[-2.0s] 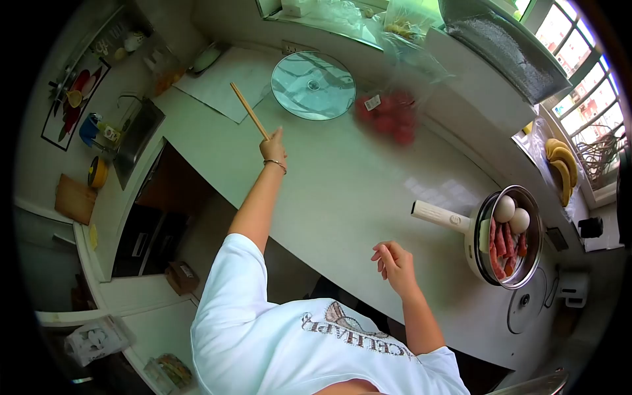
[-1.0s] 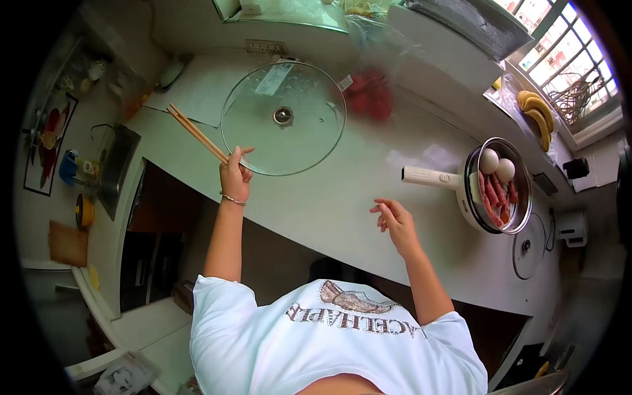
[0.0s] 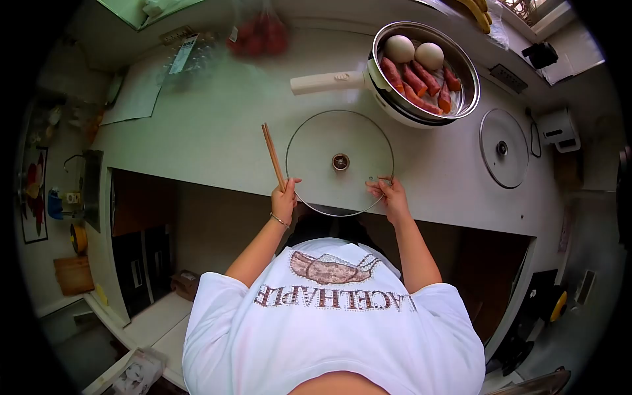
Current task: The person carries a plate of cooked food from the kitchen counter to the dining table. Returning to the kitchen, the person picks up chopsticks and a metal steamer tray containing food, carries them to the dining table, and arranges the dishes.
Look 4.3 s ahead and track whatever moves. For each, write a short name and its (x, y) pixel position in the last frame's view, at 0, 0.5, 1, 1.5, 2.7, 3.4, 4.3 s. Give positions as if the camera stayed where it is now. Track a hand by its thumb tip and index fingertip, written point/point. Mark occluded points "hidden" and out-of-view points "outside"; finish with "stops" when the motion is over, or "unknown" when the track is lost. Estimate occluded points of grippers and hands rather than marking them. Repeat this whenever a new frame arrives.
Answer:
pair of wooden chopsticks: (275, 160) (251, 153) (322, 33) (354, 42) (244, 84) (276, 109) (259, 118)
large glass lid: (341, 162) (338, 157) (318, 171) (318, 171) (318, 171) hidden hidden
metal steamer tray with buns and sweet potatoes: (425, 72) (425, 72) (424, 68) (428, 70) (342, 143) (338, 162) (339, 159)
left hand: (294, 179)/(301, 183) (274, 170)/(282, 170) (342, 62)/(347, 73) (368, 70)/(368, 82) (257, 120)/(257, 132) (274, 143)/(275, 150) (270, 143)/(279, 143)
right hand: (383, 180)/(381, 178) (400, 170)/(397, 170) (479, 85)/(474, 85) (470, 71)/(465, 76) (427, 154)/(421, 165) (407, 172)/(403, 179) (409, 172)/(401, 167)

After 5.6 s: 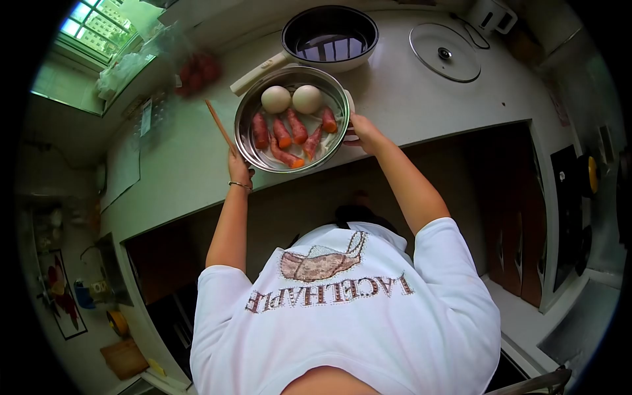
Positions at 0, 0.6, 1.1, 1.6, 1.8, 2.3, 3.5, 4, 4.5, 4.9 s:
pair of wooden chopsticks: (223, 131) (222, 141) (239, 131) (367, 81) (463, 118) (531, 312) outside outside outside outside
metal steamer tray with buns and sweet potatoes: (292, 120) (295, 128) (331, 129) (435, 170) (478, 221) (492, 355) outside outside outside outside
left hand: (239, 144)/(245, 144) (242, 155)/(250, 154) (266, 150)/(268, 143) (371, 126)/(378, 118) (450, 159)/(455, 155) (510, 324)/(513, 319) outside outside outside outside
right hand: (348, 109)/(338, 119) (354, 103)/(338, 103) (399, 115)/(381, 111) (484, 223)/(477, 208) (495, 284)/(492, 269) (467, 385)/(472, 378) outside outside outside outside

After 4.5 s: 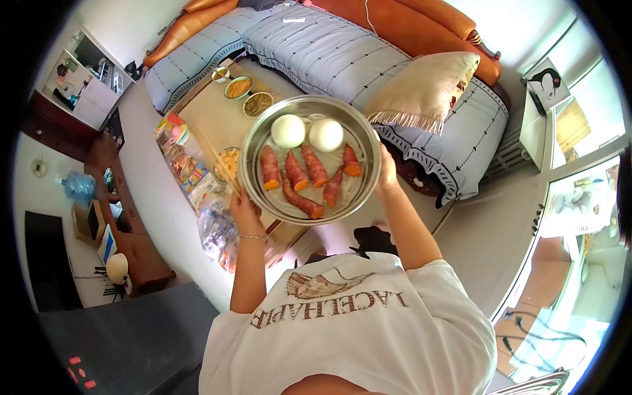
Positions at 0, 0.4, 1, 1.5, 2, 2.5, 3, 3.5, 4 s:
pair of wooden chopsticks: (221, 166) (261, 136) (282, 146) (275, 178) (289, 170) (268, 156) (264, 130) (258, 133) (260, 145)
metal steamer tray with buns and sweet potatoes: (310, 160) (353, 99) (353, 79) (318, 96) (296, 104) (277, 94) (257, 90) (247, 101) (249, 116)
left hand: (243, 186)/(248, 186) (294, 150)/(289, 146) (320, 149)/(314, 146) (312, 163)/(301, 164) (314, 146)/(305, 150) (296, 136)/(287, 142) (281, 113)/(280, 112) (268, 117)/(268, 118) (269, 129)/(267, 131)
right hand: (381, 143)/(361, 137) (384, 79)/(371, 85) (366, 52)/(355, 59) (323, 58)/(315, 69) (288, 65)/(287, 75) (268, 64)/(268, 73) (239, 70)/(241, 78) (232, 89)/(234, 95) (233, 105)/(235, 109)

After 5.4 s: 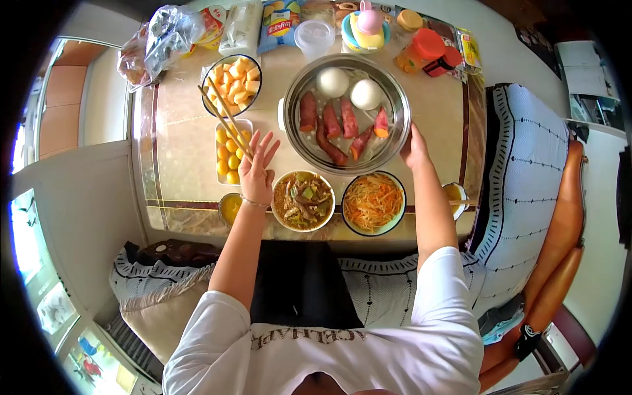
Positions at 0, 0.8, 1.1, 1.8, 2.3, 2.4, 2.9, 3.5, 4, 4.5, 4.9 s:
pair of wooden chopsticks: (227, 120) (191, 178) (158, 208) (195, 205) (204, 237) (210, 239) (230, 213) stops
left hand: (261, 148)/(260, 133) (225, 201)/(228, 187) (196, 221)/(205, 209) (213, 245)/(208, 258) (226, 252)/(235, 260) (230, 253)/(243, 253) (230, 259)/(235, 259) (226, 257)/(232, 257) (229, 254)/(234, 256) (244, 261)/(249, 260) (245, 262)/(250, 261)
right hand: (411, 120)/(400, 121) (421, 120)/(411, 118) (429, 207)/(414, 195) (280, 252)/(279, 250) (245, 274)/(244, 267) (254, 266)/(254, 260) (268, 232)/(267, 229) (269, 232)/(271, 227) (316, 225)/(316, 221) (320, 220)/(319, 216) (326, 217)/(322, 213)

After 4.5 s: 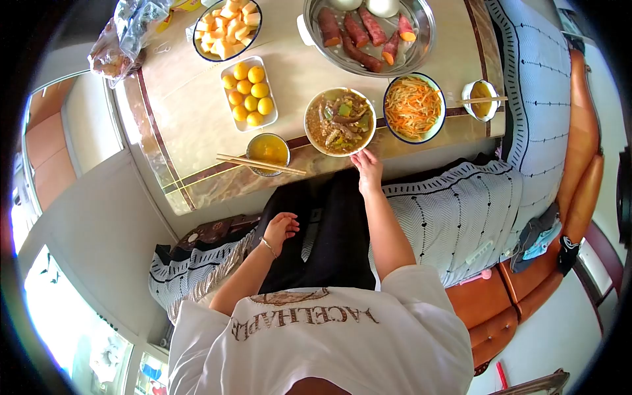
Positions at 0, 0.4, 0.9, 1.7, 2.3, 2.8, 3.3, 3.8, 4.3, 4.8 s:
glass bowl of melon chunks: (227, 29) (227, 29) (227, 29) (227, 29) (227, 29) (227, 29) (227, 29) (230, 32) (240, 35) (257, 29)
left hand: (291, 219)/(297, 217) (293, 219)/(299, 217) (293, 216)/(298, 215) (305, 42)/(299, 45) (305, 30)/(305, 38) (305, 34)/(308, 39) (292, 53)/(282, 55) (206, 56)/(210, 50) (216, 57)/(220, 53) (223, 48)/(227, 43)
right hand: (363, 150)/(359, 147) (367, 145)/(362, 143) (409, 139)/(411, 132) (426, 152)/(424, 147) (463, 57)/(451, 55) (435, 30)/(418, 38) (449, 43)/(450, 46) (354, 149)/(360, 125) (343, 161)/(351, 137) (341, 164)/(347, 138)

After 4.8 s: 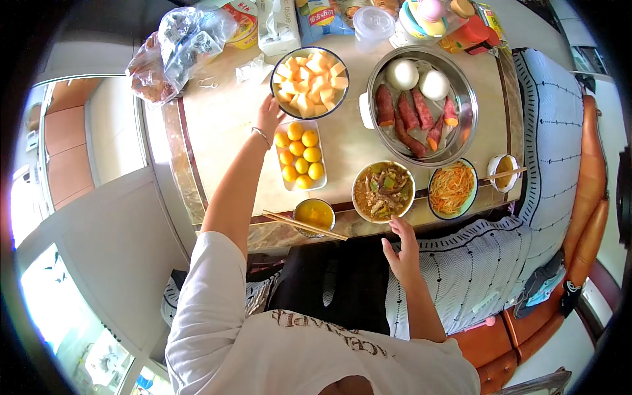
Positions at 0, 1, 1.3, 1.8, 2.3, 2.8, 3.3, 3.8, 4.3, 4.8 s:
plastic tray of round yellow fruit: (299, 155) (313, 153) (320, 152) (317, 152) (320, 165) stops
left hand: (276, 100)/(280, 94) (295, 153)/(292, 146) (301, 154)/(301, 146) (299, 152)/(297, 144) (255, 160)/(248, 149) (213, 247)/(211, 236) (289, 328)/(294, 327) outside outside (178, 336)/(187, 319)
right hand: (388, 239)/(396, 218) (383, 251)/(390, 233) (383, 252)/(391, 234) (388, 250)/(396, 233) (419, 267)/(419, 270) (406, 301)/(405, 285) (437, 300)/(440, 304) outside outside (224, 375)/(212, 360)

